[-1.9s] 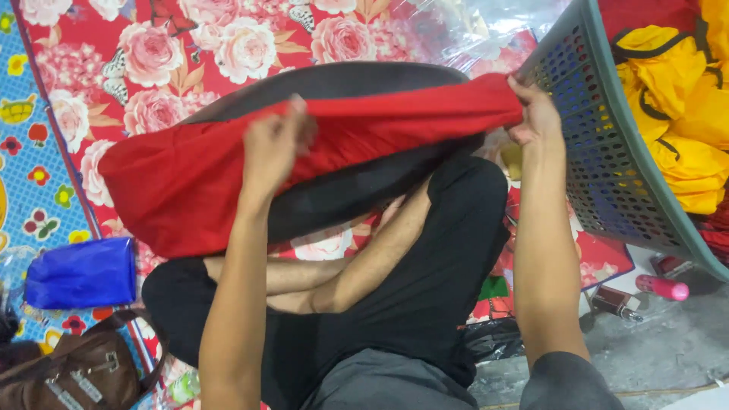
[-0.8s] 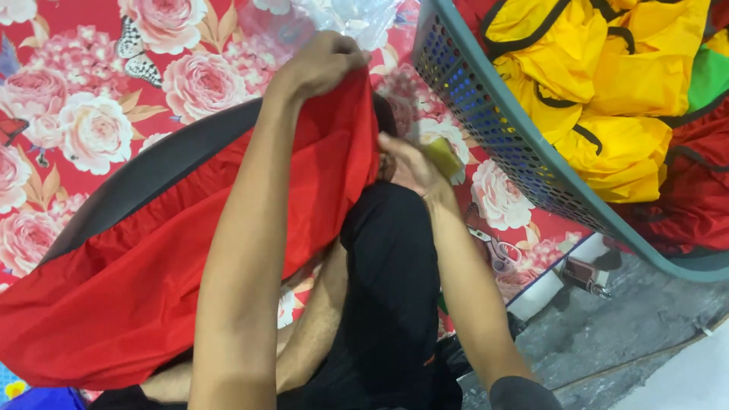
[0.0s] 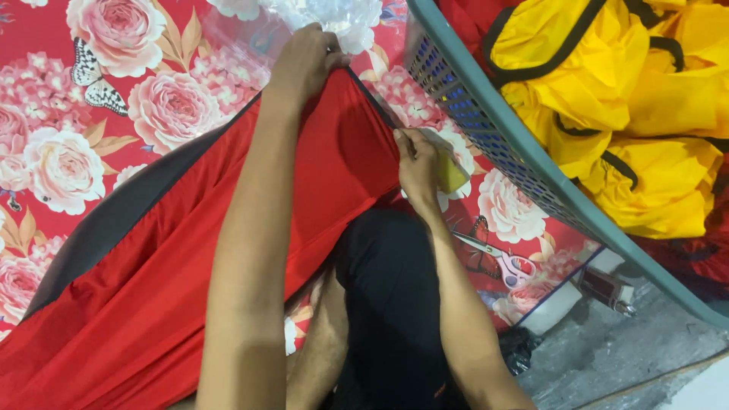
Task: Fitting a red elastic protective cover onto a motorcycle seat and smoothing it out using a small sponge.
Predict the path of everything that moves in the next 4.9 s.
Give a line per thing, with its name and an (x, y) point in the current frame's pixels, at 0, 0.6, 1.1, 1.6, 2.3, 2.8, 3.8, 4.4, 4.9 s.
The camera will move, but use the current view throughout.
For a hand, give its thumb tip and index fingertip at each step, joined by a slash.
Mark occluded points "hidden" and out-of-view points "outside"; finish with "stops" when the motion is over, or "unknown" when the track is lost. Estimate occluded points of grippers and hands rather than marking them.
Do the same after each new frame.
red elastic seat cover: (196, 279) (199, 271) (189, 283) (202, 268) (197, 267) (192, 264) (214, 268) (174, 303) (192, 276)
right hand: (399, 135)/(396, 133) (375, 192)/(359, 177) (396, 150)/(395, 147) (400, 141)/(402, 141) (400, 145)/(396, 132) (393, 142)/(388, 134) (413, 145)/(408, 137) (301, 141)/(301, 132) (129, 200)/(155, 178)

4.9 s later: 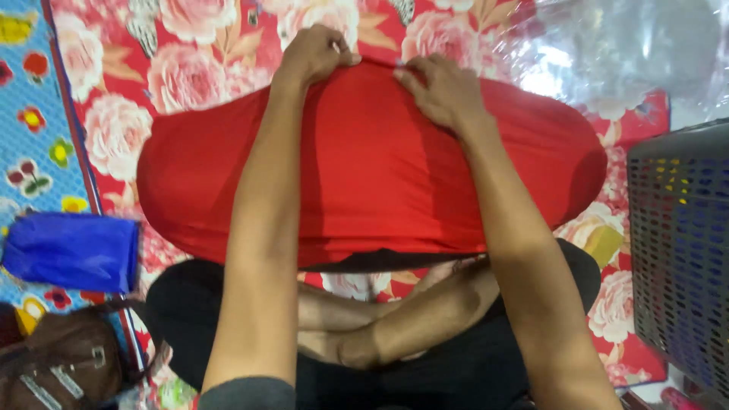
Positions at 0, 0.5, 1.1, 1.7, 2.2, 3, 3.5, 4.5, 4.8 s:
red elastic seat cover: (367, 165) (363, 155) (360, 150) (357, 159) (380, 164) (412, 174) (400, 162) (375, 156) (372, 157)
small yellow sponge: (604, 244) (604, 244) (604, 244) (604, 244) (604, 244) (604, 244) (647, 229) (431, 242) (447, 220)
left hand: (356, 61)/(345, 58) (362, 50)/(350, 51) (364, 50)/(349, 53) (362, 47)/(346, 49) (375, 53)/(363, 46) (425, 129)/(406, 123) (425, 247)/(427, 247) (420, 255)/(419, 253) (418, 254)/(417, 256)
right hand: (399, 71)/(412, 70) (363, 271)/(380, 281) (373, 222)/(370, 211) (371, 284)/(360, 273) (366, 279)/(367, 278) (621, 252)/(636, 249) (615, 238)/(647, 238) (452, 250)/(441, 242) (467, 237)/(460, 222)

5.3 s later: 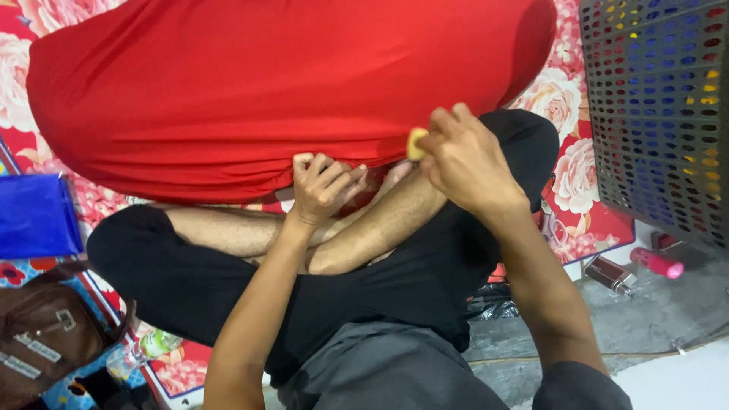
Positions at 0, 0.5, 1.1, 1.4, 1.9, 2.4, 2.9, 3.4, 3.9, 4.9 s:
small yellow sponge: (418, 143) (383, 143) (410, 100) (327, 136) (344, 106) (248, 104) (265, 43) outside outside (355, 89)
right hand: (424, 154)/(419, 151) (399, 162)/(400, 154) (414, 123)/(412, 104) (345, 139)/(344, 131) (362, 111)/(360, 109) (271, 107)/(269, 107) (288, 60)/(281, 50) outside outside (375, 104)/(368, 89)

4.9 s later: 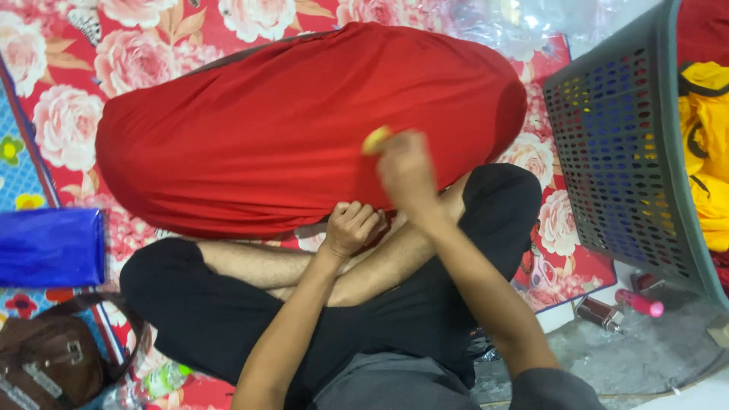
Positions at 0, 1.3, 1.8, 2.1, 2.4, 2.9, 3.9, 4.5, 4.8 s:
small yellow sponge: (377, 141) (336, 174) (378, 191) (353, 196) (405, 183) (432, 158) (446, 111) (426, 89) (489, 59)
left hand: (381, 209)/(372, 219) (366, 197)/(365, 188) (375, 213)/(373, 221) (376, 218)/(368, 223) (377, 214)/(372, 222) (377, 212)/(374, 218) (378, 212)/(379, 211) (374, 208)/(370, 222) (376, 209)/(372, 220)
right hand: (392, 154)/(388, 142) (370, 175)/(365, 171) (386, 206)/(383, 200) (363, 211)/(359, 206) (406, 196)/(406, 191) (432, 171)/(441, 157) (458, 120)/(457, 107) (436, 102)/(437, 85) (483, 73)/(488, 68)

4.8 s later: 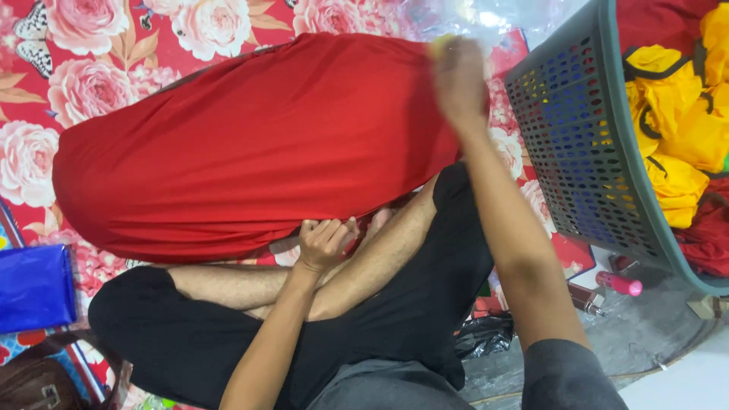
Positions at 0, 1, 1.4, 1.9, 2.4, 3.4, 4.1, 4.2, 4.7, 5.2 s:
small yellow sponge: (441, 48) (405, 36) (349, 26) (374, 22) (472, 38) (492, 73) (488, 115) (493, 115) (446, 132) (481, 125)
right hand: (437, 63)/(442, 57) (414, 47)/(413, 44) (366, 34)/(359, 20) (395, 24)/(388, 16) (481, 34)/(483, 31) (489, 86)/(489, 79) (486, 122)/(491, 114) (489, 127)/(495, 117) (448, 159)/(448, 149) (476, 137)/(484, 131)

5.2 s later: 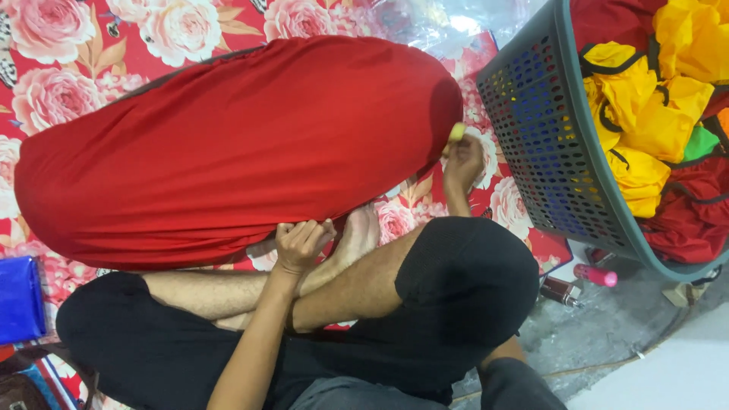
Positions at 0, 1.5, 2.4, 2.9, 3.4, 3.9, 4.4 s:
red elastic seat cover: (241, 154) (242, 157) (229, 155) (225, 156) (256, 142) (221, 162) (224, 155)
small yellow sponge: (456, 134) (327, 65) (253, 72) (171, 133) (57, 168) (255, 52) (260, 51)
left hand: (331, 222)/(324, 231) (324, 215)/(321, 228) (325, 213)/(318, 216) (329, 212)/(326, 215) (332, 209)/(341, 208) (327, 215)/(324, 224) (323, 214)/(323, 217)
right hand: (452, 146)/(458, 140) (344, 80)/(338, 65) (272, 89)/(262, 69) (194, 153)/(184, 145) (84, 172)/(66, 165) (261, 66)/(255, 60) (258, 50)/(258, 46)

